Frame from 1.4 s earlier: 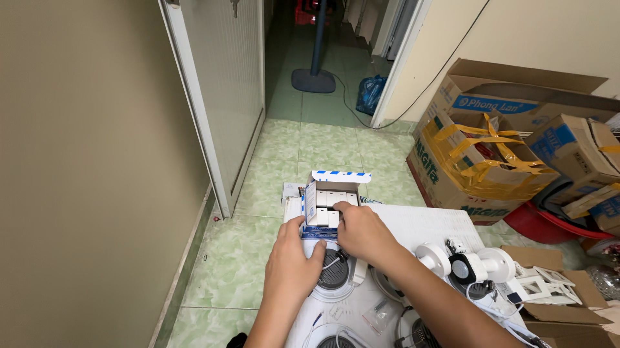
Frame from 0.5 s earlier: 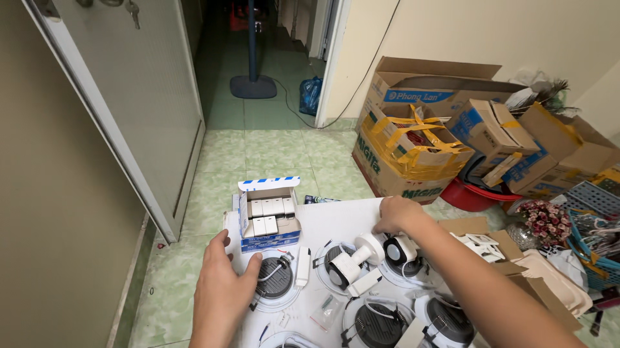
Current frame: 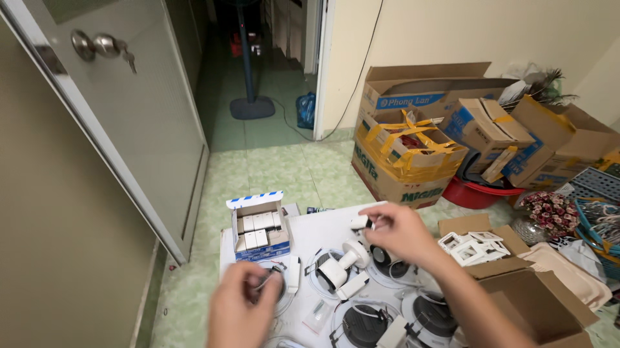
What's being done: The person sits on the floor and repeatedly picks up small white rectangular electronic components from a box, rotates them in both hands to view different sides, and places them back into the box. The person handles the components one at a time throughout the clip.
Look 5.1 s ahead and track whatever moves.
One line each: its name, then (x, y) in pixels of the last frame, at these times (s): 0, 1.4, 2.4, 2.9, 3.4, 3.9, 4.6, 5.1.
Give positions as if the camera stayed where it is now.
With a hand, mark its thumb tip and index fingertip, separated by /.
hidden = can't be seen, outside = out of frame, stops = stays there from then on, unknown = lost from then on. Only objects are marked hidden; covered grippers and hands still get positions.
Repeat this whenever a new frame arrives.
small white switch module: (360, 222) outside outside outside outside outside outside outside
left hand: (277, 278)/(269, 278) outside outside outside outside outside outside outside
right hand: (366, 237)/(357, 217) outside outside outside outside outside outside outside

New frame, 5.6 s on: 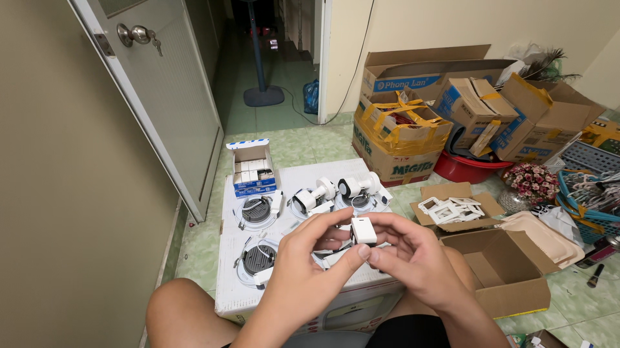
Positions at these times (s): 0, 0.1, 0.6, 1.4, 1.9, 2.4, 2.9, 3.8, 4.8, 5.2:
small white switch module: (363, 231) (363, 231) (367, 238) (361, 238) (362, 239) (360, 239) (360, 238) (360, 240) (360, 248) (361, 240)
left hand: (364, 249)/(355, 214) (366, 247)/(356, 215) (366, 257)/(370, 219) (359, 251)/(353, 225) (352, 247)/(350, 222) (362, 256)/(349, 224) (364, 254)/(352, 226) (356, 252)/(344, 226) (351, 233)/(353, 248) (360, 253)/(354, 238)
right hand: (367, 254)/(361, 219) (366, 255)/(360, 220) (364, 259)/(364, 220) (359, 258)/(360, 221) (358, 262)/(362, 220) (359, 257)/(362, 219) (358, 256)/(360, 222) (355, 262)/(358, 224) (361, 267)/(359, 229) (358, 259)/(363, 223)

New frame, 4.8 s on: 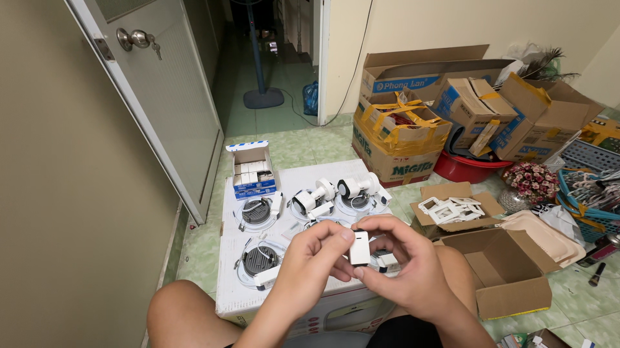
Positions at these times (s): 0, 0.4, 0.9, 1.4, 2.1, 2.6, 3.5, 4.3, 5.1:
small white switch module: (359, 248) (360, 241) (356, 244) (348, 226) (279, 182) (263, 174) stops
small white switch module: hidden hidden hidden hidden hidden hidden hidden (317, 161) (321, 210)
left hand: (350, 234)/(353, 248) (359, 253)/(353, 239) (347, 235)/(353, 240) (347, 241)/(341, 222) (278, 186)/(275, 180) (238, 186)/(229, 179) (237, 188)/(227, 181) (237, 191)/(222, 183) (327, 226)/(318, 198)
right hand: (361, 267)/(358, 229) (357, 259)/(362, 223) (356, 261)/(357, 223) (345, 244)/(349, 210) (280, 192)/(278, 172) (265, 183)/(264, 169) (323, 166)/(320, 166) (316, 168)/(315, 157) (327, 221)/(325, 206)

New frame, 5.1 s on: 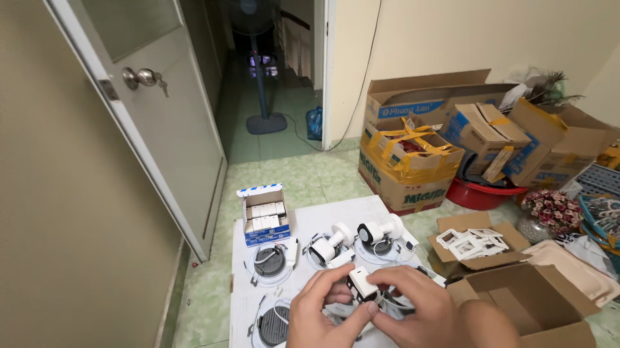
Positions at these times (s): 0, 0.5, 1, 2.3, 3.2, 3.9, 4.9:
small white switch module: (362, 284) (427, 330) (441, 339) stops
left hand: (370, 305)/(355, 266) outside/(426, 312) outside/(444, 312) outside/(455, 333) outside/(449, 319) outside/(441, 319) outside/(447, 328)
right hand: (371, 299)/(369, 281) outside/(416, 303) outside/(424, 299) (449, 347)/(426, 314) (457, 346)/(431, 300) outside/(430, 309) outside/(425, 305)

